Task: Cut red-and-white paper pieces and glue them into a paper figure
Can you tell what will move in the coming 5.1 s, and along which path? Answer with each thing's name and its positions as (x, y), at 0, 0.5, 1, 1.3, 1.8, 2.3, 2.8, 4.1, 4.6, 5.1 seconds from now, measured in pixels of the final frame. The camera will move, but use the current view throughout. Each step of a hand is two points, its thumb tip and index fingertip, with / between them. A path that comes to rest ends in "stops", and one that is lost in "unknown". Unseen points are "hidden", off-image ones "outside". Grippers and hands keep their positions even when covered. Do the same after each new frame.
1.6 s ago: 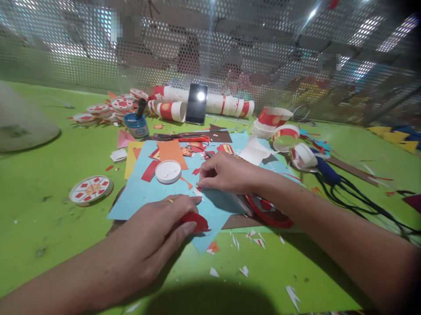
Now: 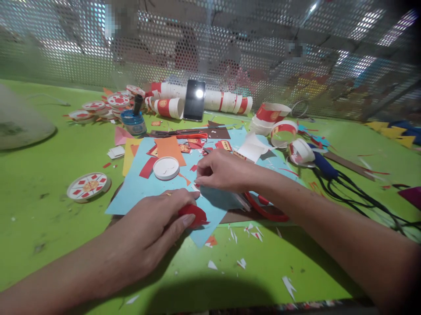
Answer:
round red-and-white paper cutout: hidden (192, 215) (177, 200) (171, 205) (172, 210) (170, 218) (172, 215) (173, 212) (170, 197) (171, 201)
tiny red paper piece: (196, 184) (198, 180) (203, 170) (196, 181) (180, 194) (183, 198) (178, 195) (179, 189) hidden hidden
right hand: (200, 181)/(204, 186) (204, 175)/(208, 182) (205, 167)/(212, 174) (196, 177)/(205, 184) (178, 188)/(192, 191) (183, 195)/(198, 194) (174, 196)/(193, 196) (178, 189)/(192, 194) (193, 142)/(210, 159) (197, 176)/(209, 188)

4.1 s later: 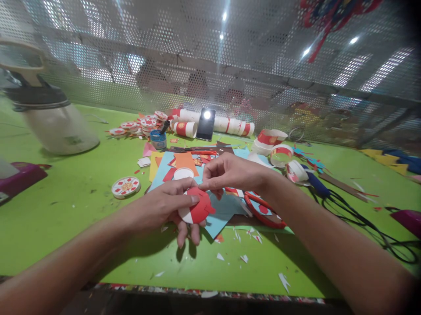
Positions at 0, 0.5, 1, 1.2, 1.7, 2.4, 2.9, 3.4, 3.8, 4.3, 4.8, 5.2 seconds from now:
round red-and-white paper cutout: (196, 206) (194, 195) (196, 196) (199, 197) (200, 198) (201, 202) (203, 205) (203, 206) (203, 207) (190, 195) (183, 188) (191, 206)
curved white-and-red paper offcut: hidden hidden hidden hidden hidden hidden hidden hidden hidden hidden (209, 192) (217, 184)
left hand: (203, 198)/(208, 203) (199, 187)/(197, 185) (203, 190)/(197, 184) (206, 192)/(198, 186) (205, 190)/(203, 190) (207, 192)/(204, 195) (209, 194)/(203, 199) (209, 195)/(203, 200) (209, 196)/(203, 202) (192, 188)/(195, 187) (187, 180)/(189, 182) (195, 194)/(199, 193)
right hand: (201, 189)/(210, 193) (212, 158)/(223, 170) (215, 180)/(222, 190) (219, 184)/(224, 194) (215, 185)/(214, 191) (210, 181)/(209, 187) (199, 184)/(204, 191) (199, 186)/(203, 191) (197, 188)/(206, 196) (211, 191)/(197, 184) (204, 191)/(202, 186) (215, 179)/(213, 171)

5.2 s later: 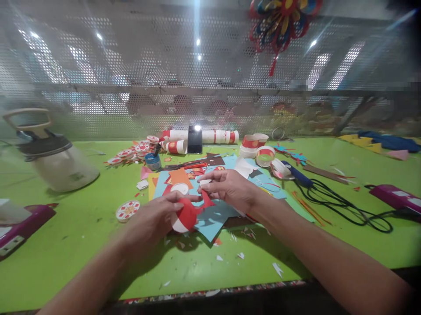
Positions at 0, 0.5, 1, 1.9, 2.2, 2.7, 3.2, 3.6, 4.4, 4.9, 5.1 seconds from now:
round red-and-white paper cutout: (185, 215) (191, 215) (179, 206) (179, 206) (180, 207) (182, 209) (182, 203) (178, 199) (172, 193) (169, 178) (162, 178)
curved white-and-red paper offcut: (206, 192) (201, 192) (200, 194) (204, 202) (203, 205) (203, 205) (203, 205) (196, 206) hidden hidden hidden
left hand: (187, 205)/(190, 203) (190, 207)/(190, 206) (177, 198)/(179, 197) (180, 199)/(181, 197) (184, 200)/(183, 202) (187, 201)/(184, 203) (185, 197)/(181, 199) (179, 194)/(177, 195) (180, 185)/(176, 183) (174, 172)/(171, 172) (169, 172)/(165, 172)
right hand: (203, 189)/(201, 182) (201, 193)/(195, 188) (212, 195)/(200, 199) (210, 204)/(200, 200) (214, 198)/(204, 198) (197, 203)/(203, 209) (214, 197)/(214, 202) (212, 205)/(208, 210) (201, 211)/(185, 203) (204, 198)/(203, 202) (207, 191)/(212, 199)

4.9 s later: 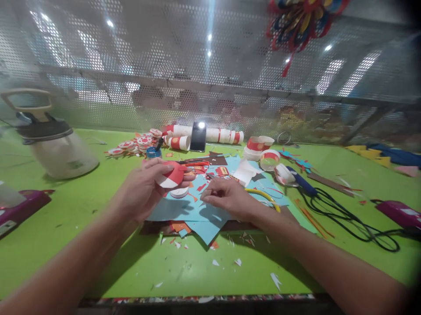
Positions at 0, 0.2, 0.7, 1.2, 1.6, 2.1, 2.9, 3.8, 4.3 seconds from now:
round red-and-white paper cutout: (170, 175) (162, 175) (176, 194) (185, 201) (187, 204) (182, 209) (184, 206) (181, 202) (187, 206)
curved white-and-red paper offcut: hidden hidden (210, 185) (206, 197) (205, 201) (205, 189) (204, 188) (196, 180) (203, 186)
left hand: (175, 169)/(173, 169) (171, 169)/(166, 168) (191, 186)/(190, 185) (207, 198)/(201, 207) (207, 201)/(201, 208) (201, 194)/(198, 195) (202, 194)/(198, 197) (191, 188)/(191, 187) (197, 191)/(196, 192)
right hand: (204, 199)/(203, 202) (208, 192)/(213, 200) (205, 193)/(213, 203) (203, 206)/(214, 214) (203, 210)/(209, 216) (201, 198)/(207, 203) (200, 192)/(205, 197) (209, 181)/(206, 190) (198, 194)/(200, 197)

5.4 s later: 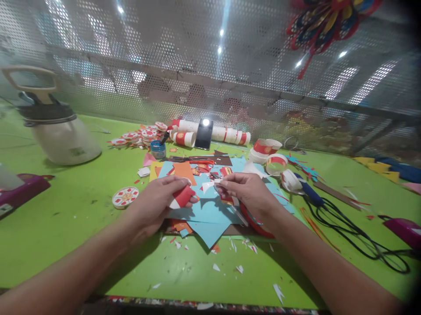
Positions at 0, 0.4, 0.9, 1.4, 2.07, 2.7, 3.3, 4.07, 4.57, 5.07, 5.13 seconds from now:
round red-and-white paper cutout: (182, 197) (147, 176) (150, 195) (174, 198) (194, 200) (189, 198) (188, 196) (172, 183) (162, 177) (136, 179) (159, 197)
curved white-and-red paper offcut: (209, 186) (209, 188) (203, 200) (207, 194) (215, 190) (219, 184) (207, 193) (196, 208) (198, 198) (205, 195) (205, 195)
left hand: (189, 183)/(191, 184) (152, 170)/(156, 161) (155, 191)/(154, 180) (172, 206)/(183, 183) (201, 205)/(200, 196) (199, 198)/(198, 192) (201, 195)/(201, 186) (186, 177)/(182, 179) (169, 165)/(169, 162) (140, 167)/(135, 167) (164, 186)/(160, 186)
right hand: (216, 184)/(219, 189) (214, 188)/(218, 195) (210, 193)/(209, 195) (216, 187)/(219, 192) (219, 185)/(222, 188) (224, 185)/(225, 188) (211, 194)/(209, 198) (215, 195)/(215, 200) (204, 212)/(199, 208) (206, 191)/(205, 185) (209, 187)/(207, 180)

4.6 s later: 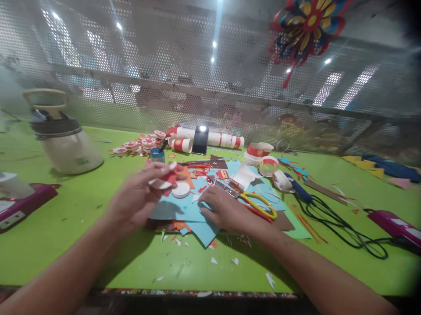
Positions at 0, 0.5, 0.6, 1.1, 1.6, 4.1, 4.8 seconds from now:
round red-and-white paper cutout: (163, 179) (141, 181) (161, 196) (123, 197) (158, 210) (192, 217) (202, 220)
blue hot glue gun: (299, 190) (299, 190) (299, 190) (299, 190) (299, 190) (251, 176) (239, 175)
left hand: (170, 168)/(169, 166) (144, 170)/(141, 171) (165, 186)/(162, 186) (131, 189)/(129, 187) (177, 209)/(168, 199) (204, 223)/(204, 230) unknown
right hand: (202, 211)/(198, 207) (204, 191)/(202, 186) (206, 188)/(205, 182) (270, 174)/(267, 169) (311, 184)/(310, 178) (251, 178)/(248, 185) (237, 180)/(228, 183)

